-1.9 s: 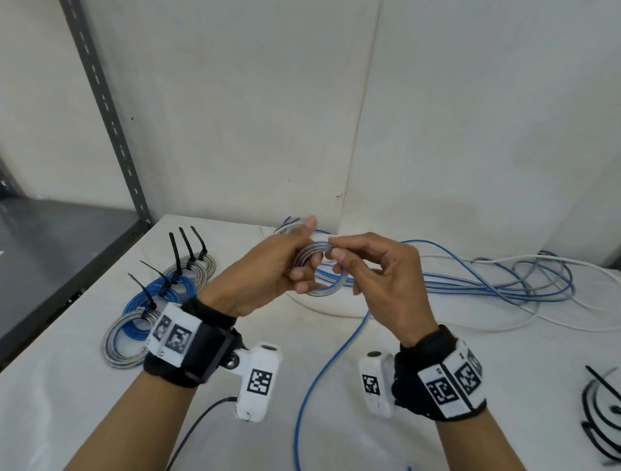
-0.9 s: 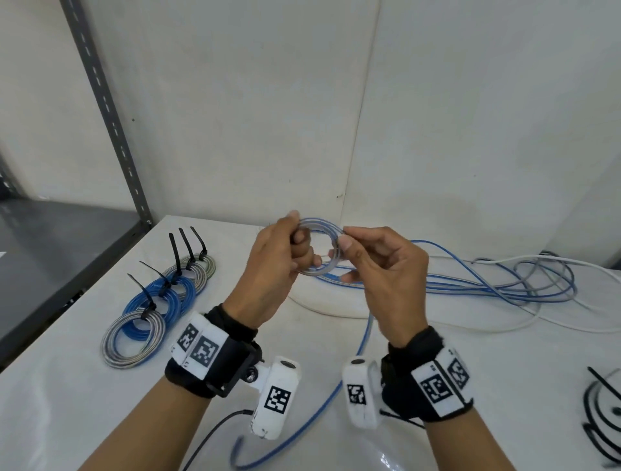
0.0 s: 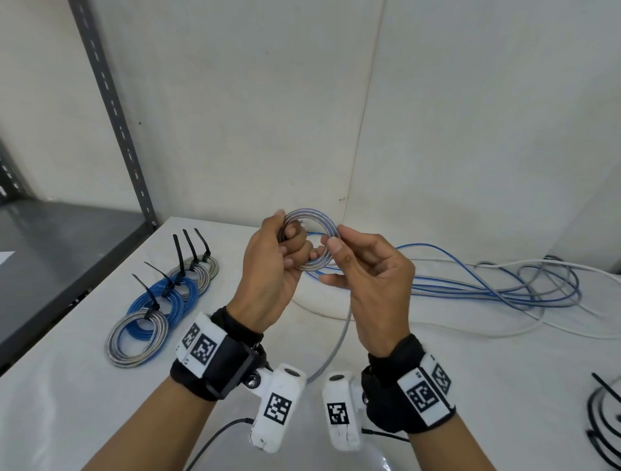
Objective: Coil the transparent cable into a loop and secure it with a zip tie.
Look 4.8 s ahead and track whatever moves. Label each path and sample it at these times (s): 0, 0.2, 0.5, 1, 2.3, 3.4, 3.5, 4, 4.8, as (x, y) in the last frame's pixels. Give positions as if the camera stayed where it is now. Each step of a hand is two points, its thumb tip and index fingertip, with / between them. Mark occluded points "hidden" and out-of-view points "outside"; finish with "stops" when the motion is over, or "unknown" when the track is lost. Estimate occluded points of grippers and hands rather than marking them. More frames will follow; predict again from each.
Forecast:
transparent blue-tinted cable: (309, 239) (318, 243) (326, 256) (315, 254) (321, 257) (324, 265) (318, 254) (320, 274) (320, 267)
left hand: (285, 213)/(289, 236) (294, 221)/(301, 242) (303, 212)/(301, 244) (298, 206)/(305, 249) (317, 237)/(326, 244) (313, 223)/(307, 249) (302, 214)/(298, 241) (314, 232)/(311, 262) (306, 234)/(310, 258)
right hand: (334, 245)/(338, 234) (345, 242)/(349, 231) (351, 243)/(350, 233) (345, 247)/(344, 238) (340, 251)/(344, 245) (345, 250)/(340, 238) (346, 245)/(343, 236) (344, 258)/(339, 247) (348, 254)/(340, 241)

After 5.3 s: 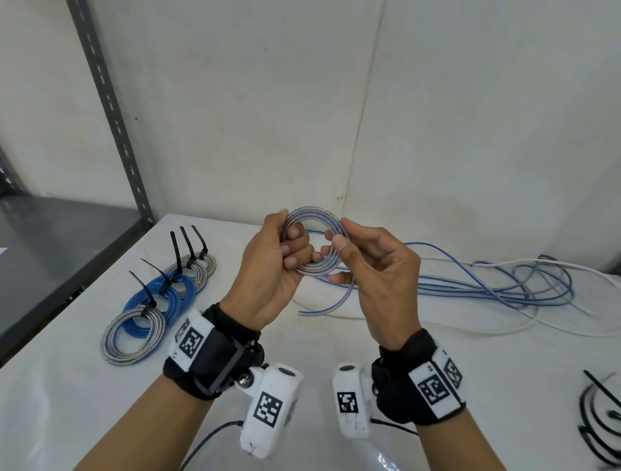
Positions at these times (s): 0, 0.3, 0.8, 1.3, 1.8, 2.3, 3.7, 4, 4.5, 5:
transparent blue-tinted cable: (313, 241) (332, 281) (309, 239) (321, 263) (319, 280) (328, 255) (324, 277) (323, 267) (317, 255) (319, 270)
left hand: (292, 215)/(295, 236) (323, 236)/(321, 269) (286, 204)/(290, 234) (324, 240)/(328, 236) (316, 261)/(313, 266) (313, 241)/(316, 240) (324, 256)/(324, 258) (318, 250)/(320, 247) (310, 240)/(312, 238) (309, 254)/(312, 251)
right hand: (345, 240)/(345, 226) (350, 258)/(342, 249) (344, 243)/(344, 234) (344, 257)/(349, 245) (341, 261)/(335, 253) (356, 238)/(353, 228) (342, 251)/(335, 242) (344, 244)/(351, 244) (349, 239)/(346, 233) (343, 248)/(341, 247)

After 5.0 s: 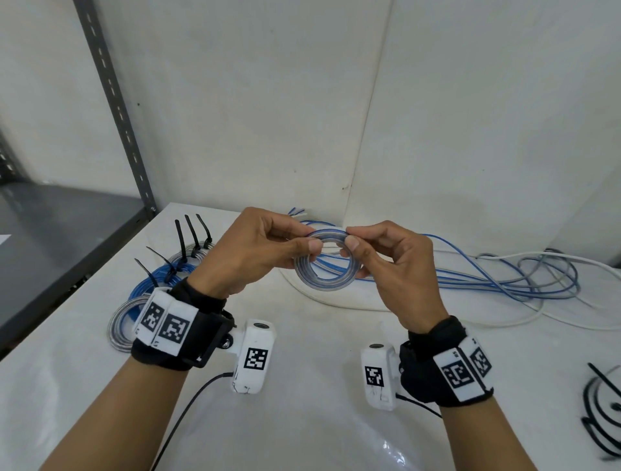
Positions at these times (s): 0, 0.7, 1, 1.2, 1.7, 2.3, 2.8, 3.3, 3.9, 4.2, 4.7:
transparent blue-tinted cable: (327, 259) (342, 259) (386, 301) (428, 336) (457, 389) (412, 343) (356, 288) (337, 283) (331, 264) (334, 263) (340, 266)
black zip tie: hidden hidden hidden hidden (614, 382) (582, 395) (402, 255) (341, 266) (342, 249) (342, 250) (348, 253)
left hand: (318, 243)/(320, 241) (331, 228)/(339, 245) (386, 259)/(392, 295) (426, 293)/(429, 327) (458, 345)/(453, 372) (410, 302)/(399, 328) (343, 258)/(347, 279) (334, 254)/(338, 266) (333, 235)/(340, 252) (334, 236)/(344, 249) (339, 237)/(347, 252)
right hand: (352, 238)/(350, 237) (361, 244)/(362, 232) (405, 289)/(407, 274) (448, 323)/(452, 310) (588, 401)/outside (557, 364)/(598, 366) (384, 287)/(389, 277) (344, 287)/(347, 288) (352, 255)/(349, 283) (351, 257)/(348, 285) (360, 260)/(356, 286)

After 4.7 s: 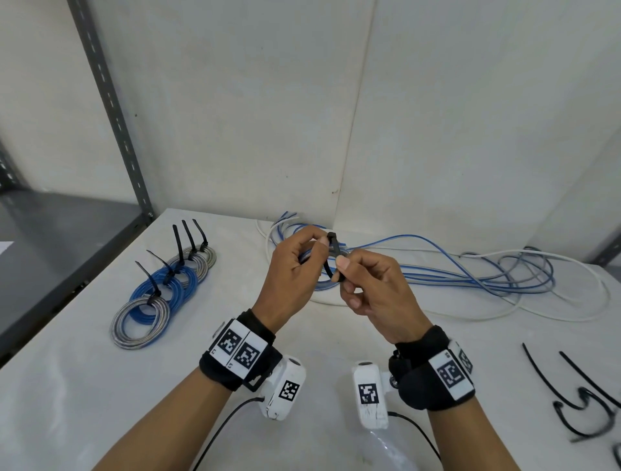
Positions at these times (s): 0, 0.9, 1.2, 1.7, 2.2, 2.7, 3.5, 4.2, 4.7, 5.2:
transparent blue-tinted cable: (325, 265) (333, 267) (339, 279) (363, 307) (367, 320) (333, 311) (164, 302) (126, 345) (125, 336) (125, 336)
black zip tie: (332, 253) (341, 255) (348, 262) (375, 272) (385, 269) (348, 251) (155, 272) (128, 292) stops
transparent blue-tinted cable: (434, 244) (434, 244) (434, 244) (434, 244) (434, 244) (434, 244) (434, 244) (434, 244) (434, 244) (419, 222)
left hand: (324, 239)/(331, 252) (332, 246)/(338, 256) (340, 253)/(343, 269) (366, 271)/(366, 299) (374, 284)/(361, 309) (340, 268)/(339, 288) (137, 312)/(128, 306) (171, 330)/(156, 338) (348, 327)/(344, 301) (400, 279)/(394, 243)
right hand: (341, 258)/(339, 283) (348, 251)/(346, 275) (357, 248)/(347, 250) (385, 246)/(381, 252) (398, 241)/(390, 244) (359, 240)/(353, 234) (170, 311)/(185, 307) (193, 319)/(217, 308) (412, 295)/(427, 273) (448, 246)/(447, 249)

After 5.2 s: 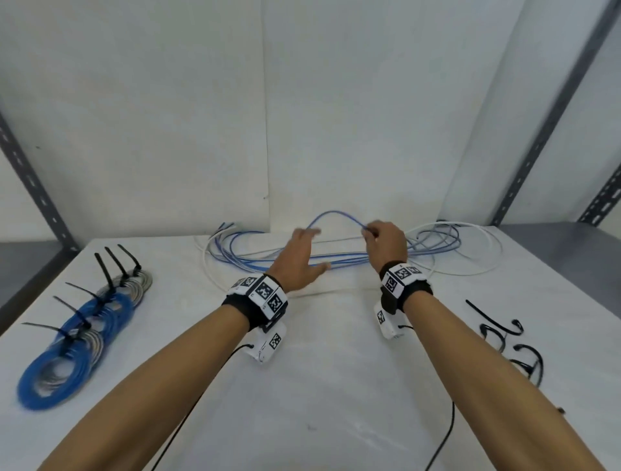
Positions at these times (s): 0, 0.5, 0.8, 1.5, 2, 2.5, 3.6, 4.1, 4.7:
transparent blue-tinted cable: (340, 213) (315, 173) (306, 149) (253, 216) (233, 230) (241, 244) (256, 230) (209, 215) (231, 229)
left hand: (327, 265)/(319, 235) (306, 178)/(293, 181) (242, 120)/(231, 147) (213, 234)/(229, 239) (215, 231)/(227, 240) (217, 224)/(207, 215) (233, 241)/(236, 234) (193, 222)/(196, 217) (218, 237)/(221, 235)
right hand: (365, 230)/(366, 232) (333, 183)/(332, 184) (339, 233)/(338, 238) (284, 218)/(285, 239) (257, 242)/(260, 238) (276, 230)/(269, 221) (280, 226)/(280, 223) (249, 251)/(244, 249) (241, 256)/(237, 241)

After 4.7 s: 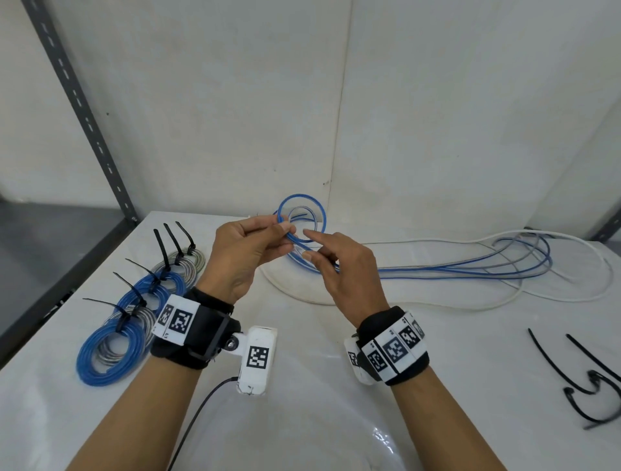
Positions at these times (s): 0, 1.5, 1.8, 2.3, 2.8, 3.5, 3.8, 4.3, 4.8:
transparent blue-tinted cable: (301, 219) (314, 263) (316, 265) (317, 258) (308, 249) (301, 249) (303, 239) (297, 271) (303, 247)
left hand: (283, 227)/(286, 224) (300, 243)/(302, 234) (299, 248)/(299, 246) (302, 221)/(313, 244) (292, 210)/(283, 238) (283, 213)/(283, 238) (278, 206)/(287, 231) (306, 255)/(301, 251) (293, 227)/(295, 239)
right hand: (307, 251)/(303, 233) (331, 244)/(337, 242) (339, 241)/(338, 237) (338, 238)/(329, 226) (333, 230)/(331, 224) (332, 236)/(327, 228) (329, 229)/(326, 222) (315, 252)/(316, 245) (324, 237)/(324, 228)

